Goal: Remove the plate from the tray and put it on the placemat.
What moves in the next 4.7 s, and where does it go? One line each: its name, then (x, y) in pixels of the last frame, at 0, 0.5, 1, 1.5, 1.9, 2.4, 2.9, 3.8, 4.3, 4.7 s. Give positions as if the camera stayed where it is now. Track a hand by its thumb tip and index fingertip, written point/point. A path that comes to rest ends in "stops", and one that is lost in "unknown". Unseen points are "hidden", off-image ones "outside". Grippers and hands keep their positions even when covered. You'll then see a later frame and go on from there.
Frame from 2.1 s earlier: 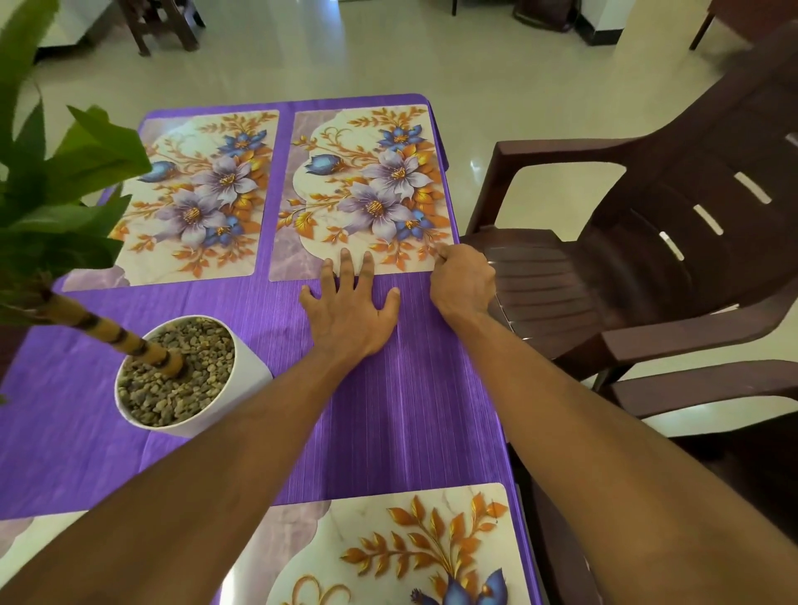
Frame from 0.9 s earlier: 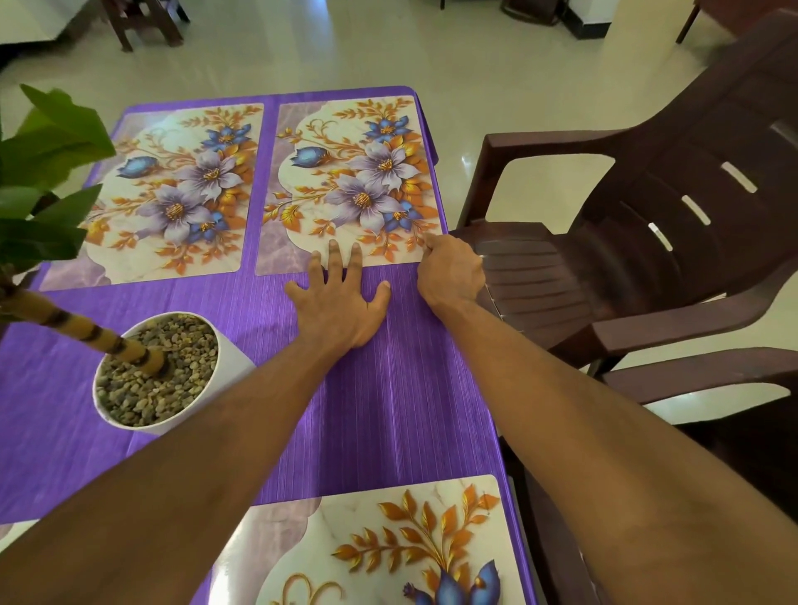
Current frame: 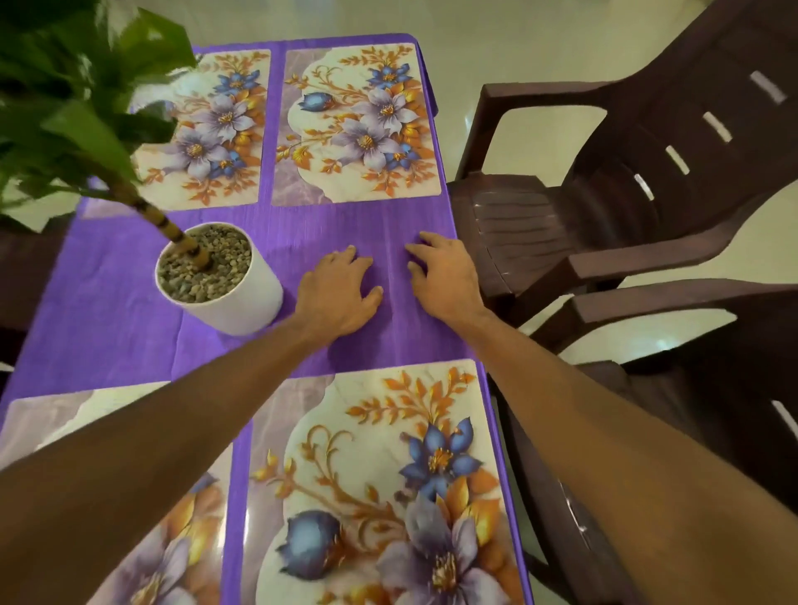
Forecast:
white plate with roses: hidden outside outside outside outside outside outside outside (133, 600) (123, 576)
left hand: (379, 288)/(367, 259) (107, 469)/(136, 454) outside outside outside outside outside outside outside outside
right hand: (413, 262)/(412, 247) (224, 423)/(222, 412) outside outside outside outside/(1, 452) outside outside outside outside

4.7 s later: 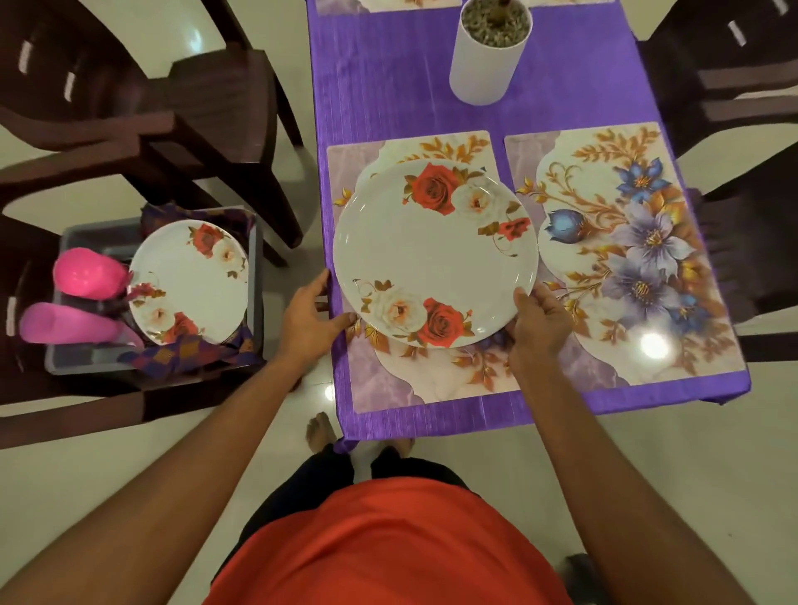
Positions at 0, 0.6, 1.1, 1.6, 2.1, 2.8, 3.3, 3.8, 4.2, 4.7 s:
white plate with roses: (435, 253) (426, 252) (417, 253) stops
white plate with roses: (188, 283) (188, 283) (188, 283) (188, 281) (201, 282) (188, 261) (258, 180) (628, 228) (654, 242) (630, 240)
left hand: (354, 315)/(329, 270) (355, 313)/(330, 271) (179, 342)/(188, 335) (126, 352)/(132, 343) (151, 362)/(152, 354) (138, 348)/(141, 347) (157, 288)/(153, 273) (479, 305)/(478, 279) (580, 345)/(568, 287) (581, 338)/(571, 278)
right hand: (516, 293)/(514, 289) (508, 293)/(510, 296) (272, 360)/(265, 365) (209, 258)/(226, 244) (237, 252)/(239, 250) (211, 222)/(213, 218) (318, 163)/(325, 155) (743, 272)/(742, 261) (749, 300)/(750, 288) (726, 297)/(724, 288)

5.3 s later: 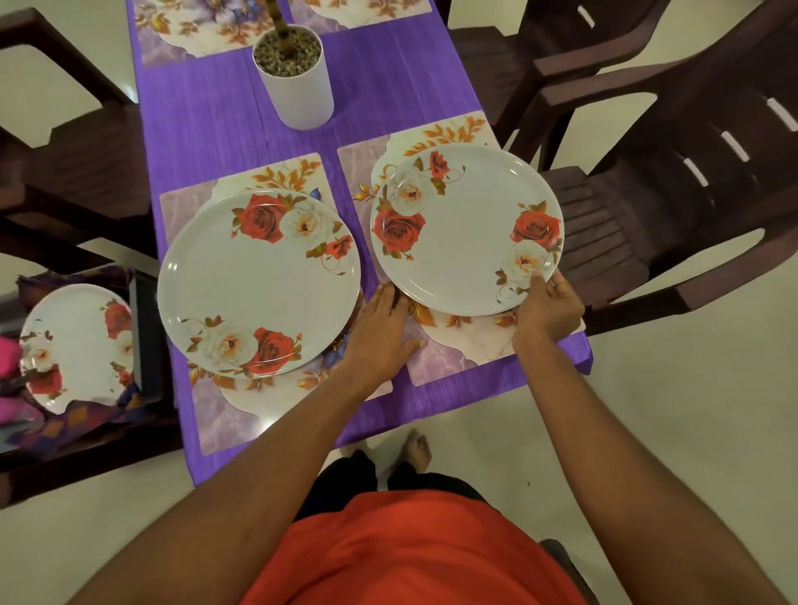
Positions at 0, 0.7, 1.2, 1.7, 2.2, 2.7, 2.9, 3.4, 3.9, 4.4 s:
white plate with roses: (466, 230) (498, 235) stops
white plate with roses: (77, 348) (77, 348) (77, 348) (72, 345) (61, 345) (3, 326) outside outside outside outside
left hand: (424, 334)/(407, 283) (200, 323)/(212, 313) outside (60, 431)/(62, 421) (59, 431)/(62, 419) (29, 425)/(34, 423) (17, 401)/(18, 401) outside (34, 70)/(27, 62) outside
right hand: (538, 274)/(547, 268) (266, 322)/(256, 327) (67, 355)/(85, 335) (110, 317)/(122, 302) (113, 307)/(118, 296) (52, 281)/(58, 273) (31, 254)/(34, 246) (101, 144)/(106, 136) (189, 53)/(195, 47) (209, 57)/(228, 45)

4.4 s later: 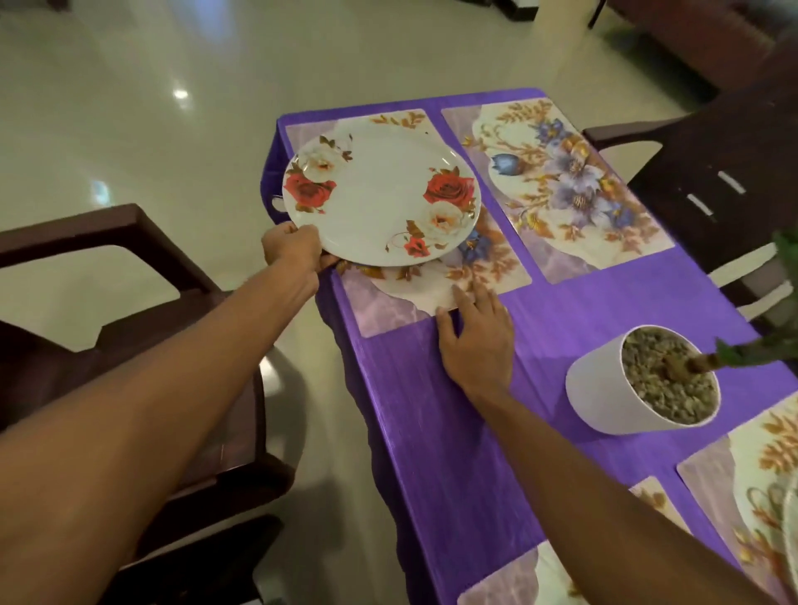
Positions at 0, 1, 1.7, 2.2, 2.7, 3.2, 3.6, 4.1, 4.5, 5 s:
white plate with roses: (382, 191) (391, 191) (425, 202) stops
left hand: (316, 236)/(318, 225) (339, 230)/(329, 233) outside/(215, 585) outside outside outside outside outside outside (756, 403)/(761, 407)
right hand: (444, 312)/(457, 290) (443, 310)/(458, 289) (327, 525)/(325, 497) outside outside outside outside outside outside outside

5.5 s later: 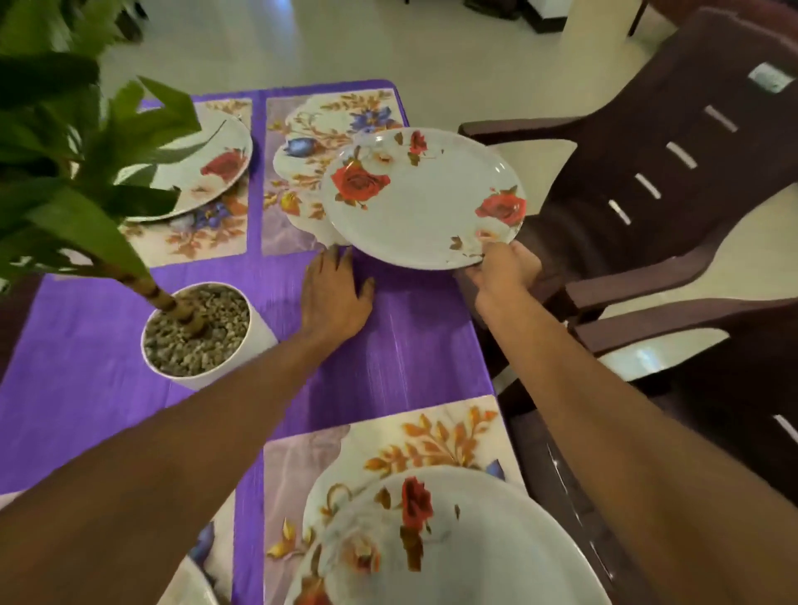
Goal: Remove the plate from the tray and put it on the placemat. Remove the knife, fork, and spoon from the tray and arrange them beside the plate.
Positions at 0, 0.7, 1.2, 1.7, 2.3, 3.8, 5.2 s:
white plate with roses: (423, 197) (359, 152) (348, 151) (345, 148) (349, 154) hidden hidden
left hand: (368, 280)/(345, 258) (376, 276)/(354, 248) (375, 274)/(353, 247) (375, 275)/(352, 247) (374, 282)/(351, 255) outside outside
right hand: (476, 251)/(478, 235) (398, 185)/(408, 175) (388, 182)/(396, 183) (396, 175)/(396, 184) (400, 286)/(396, 270) outside outside

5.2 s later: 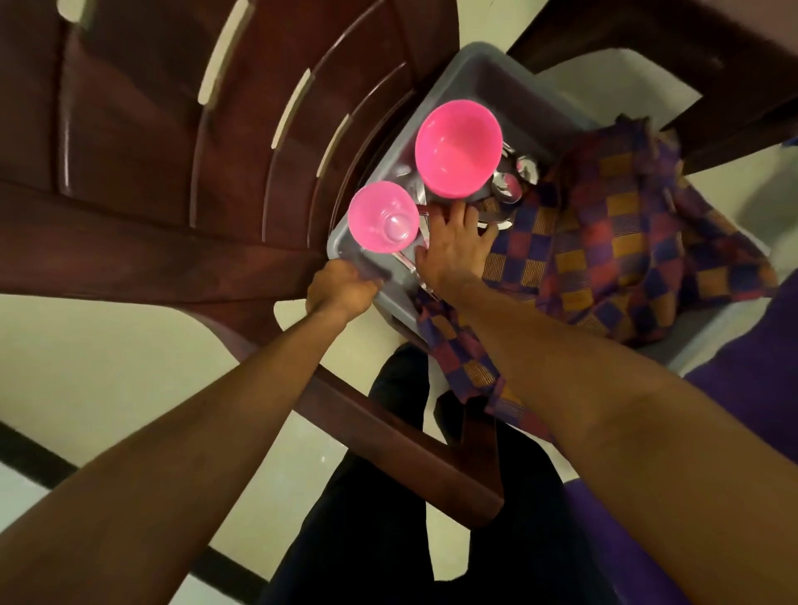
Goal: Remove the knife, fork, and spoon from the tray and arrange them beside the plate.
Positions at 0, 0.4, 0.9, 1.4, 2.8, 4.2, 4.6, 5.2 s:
bunch of table knives: (424, 222) (430, 212) (432, 204) (511, 261) outside outside outside outside
left hand: (394, 274)/(364, 281) (392, 278)/(367, 291) (392, 277)/(367, 288) (443, 313)/(445, 315) outside outside outside outside
right hand: (421, 252)/(438, 219) (435, 238)/(456, 214) (442, 242)/(455, 222) (519, 285)/(510, 297) outside outside outside outside

